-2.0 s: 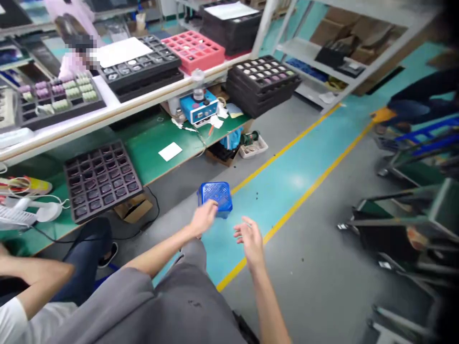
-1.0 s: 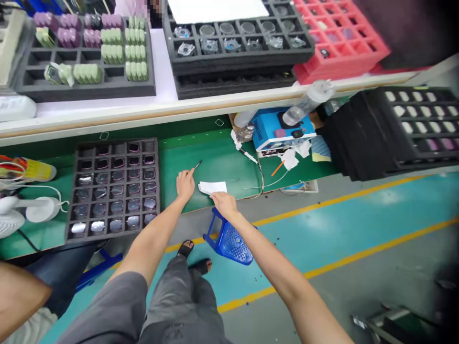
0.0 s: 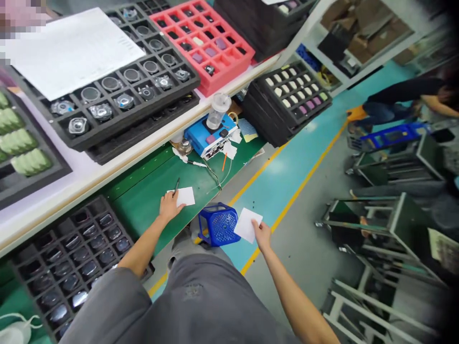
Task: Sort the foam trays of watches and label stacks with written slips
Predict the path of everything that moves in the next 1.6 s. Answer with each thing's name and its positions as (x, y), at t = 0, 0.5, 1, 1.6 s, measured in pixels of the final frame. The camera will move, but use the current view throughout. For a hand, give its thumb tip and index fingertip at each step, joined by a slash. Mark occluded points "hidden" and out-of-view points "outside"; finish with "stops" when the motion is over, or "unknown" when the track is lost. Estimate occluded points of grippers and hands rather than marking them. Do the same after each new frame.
white paper slip: (247, 225) (261, 247) (266, 243) (274, 252)
dark pen: (176, 187) (209, 169) (207, 169) hidden
left hand: (185, 204)/(178, 191) (206, 180)/(209, 172) (205, 180)/(209, 173) (209, 177)/(208, 168)
right hand: (252, 219)/(252, 226) (262, 245)/(257, 251) (267, 243)/(262, 247) (272, 253)/(265, 257)

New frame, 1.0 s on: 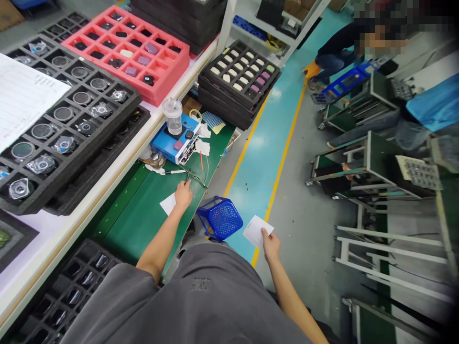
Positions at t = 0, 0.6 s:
white paper slip: (257, 231) (266, 238)
right hand: (263, 227)/(261, 232) (270, 235)/(267, 239)

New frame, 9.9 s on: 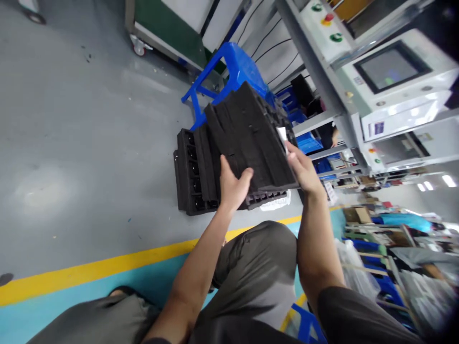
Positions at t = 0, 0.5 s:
stack of black foam watch trays: (250, 141) (259, 148)
left hand: (251, 168)/(224, 154) (219, 164)/(211, 153)

